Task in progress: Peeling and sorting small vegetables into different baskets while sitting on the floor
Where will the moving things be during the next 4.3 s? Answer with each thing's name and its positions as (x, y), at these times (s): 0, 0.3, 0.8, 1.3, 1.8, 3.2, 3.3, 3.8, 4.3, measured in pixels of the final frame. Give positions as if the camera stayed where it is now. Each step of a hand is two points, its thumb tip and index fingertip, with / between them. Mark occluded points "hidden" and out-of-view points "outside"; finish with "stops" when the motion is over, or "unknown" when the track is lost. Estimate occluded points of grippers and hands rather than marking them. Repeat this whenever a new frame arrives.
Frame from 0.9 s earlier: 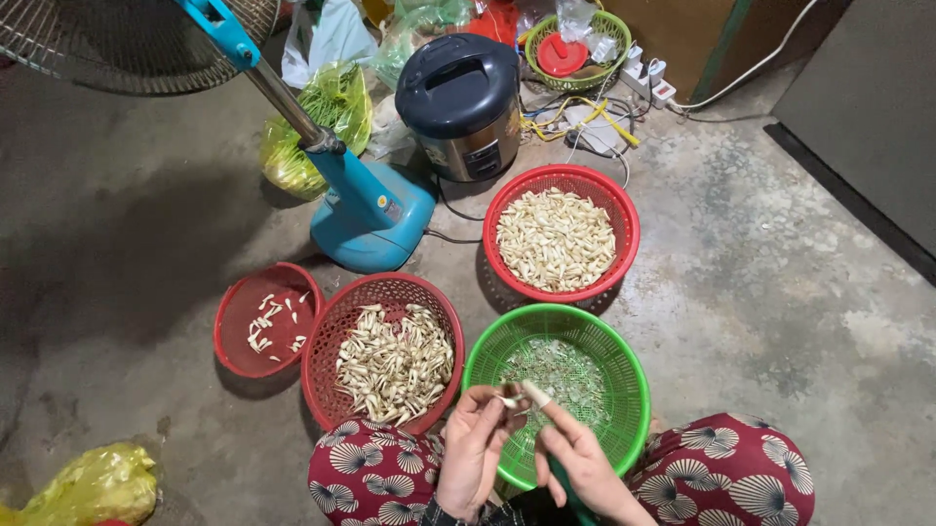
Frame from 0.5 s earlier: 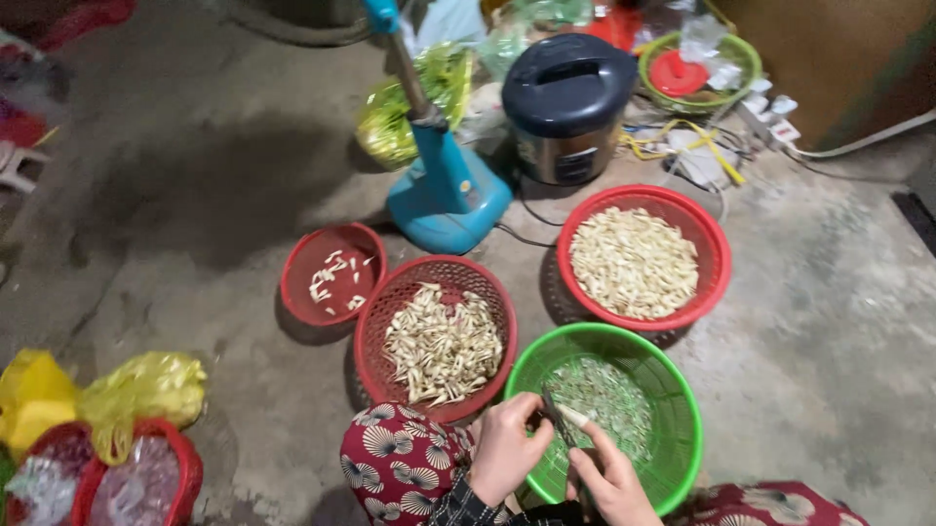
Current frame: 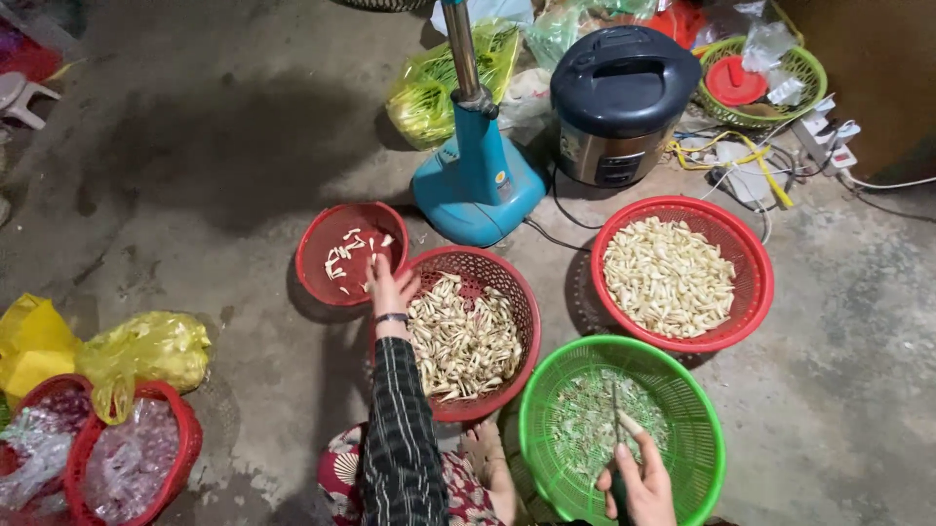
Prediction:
knife with teal handle: (617, 456) (621, 452) (619, 438) (606, 470) outside outside outside (570, 523) (567, 522)
small white shallot with stem: hidden hidden hidden (463, 287) (567, 449) (545, 475) (547, 476) (547, 477) (552, 485)
left hand: (377, 257)/(372, 257) (431, 277)/(393, 267) (439, 313)/(440, 308) (458, 291)/(456, 280) (552, 463)/(569, 448) (553, 498)/(554, 487) (553, 500)/(556, 485) (552, 498)/(553, 484) (550, 507)/(560, 497)
right hand: (623, 449)/(622, 417) (619, 468)/(623, 436) (619, 440)/(625, 410) (611, 455)/(609, 416) (611, 497)/(597, 448) outside/(569, 483) outside/(568, 485) outside/(567, 484) outside/(566, 494)

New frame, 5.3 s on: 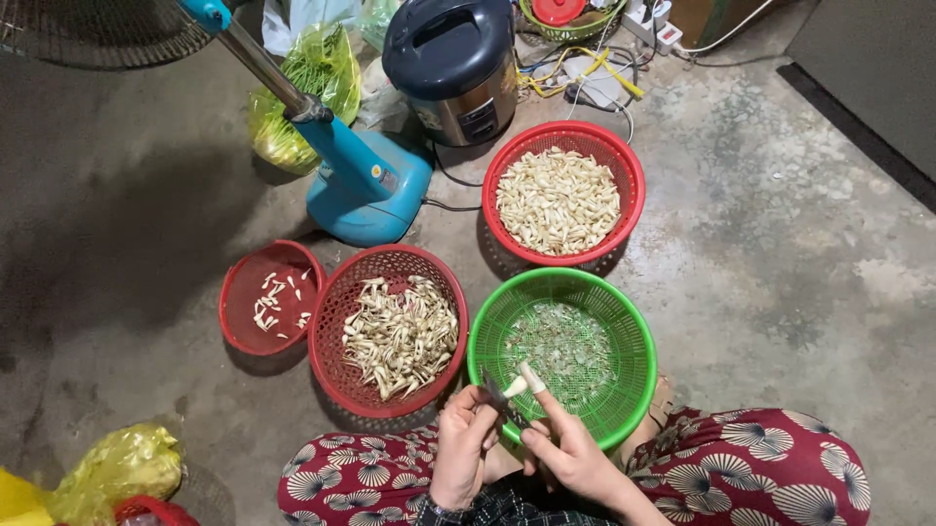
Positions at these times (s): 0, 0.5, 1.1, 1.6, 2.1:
knife with teal handle: (519, 422) (526, 424) (558, 450) stops
right hand: (526, 438)/(526, 369) (531, 434)/(524, 377) (550, 419)/(527, 384) (538, 429)/(531, 373) (545, 420)/(525, 380)

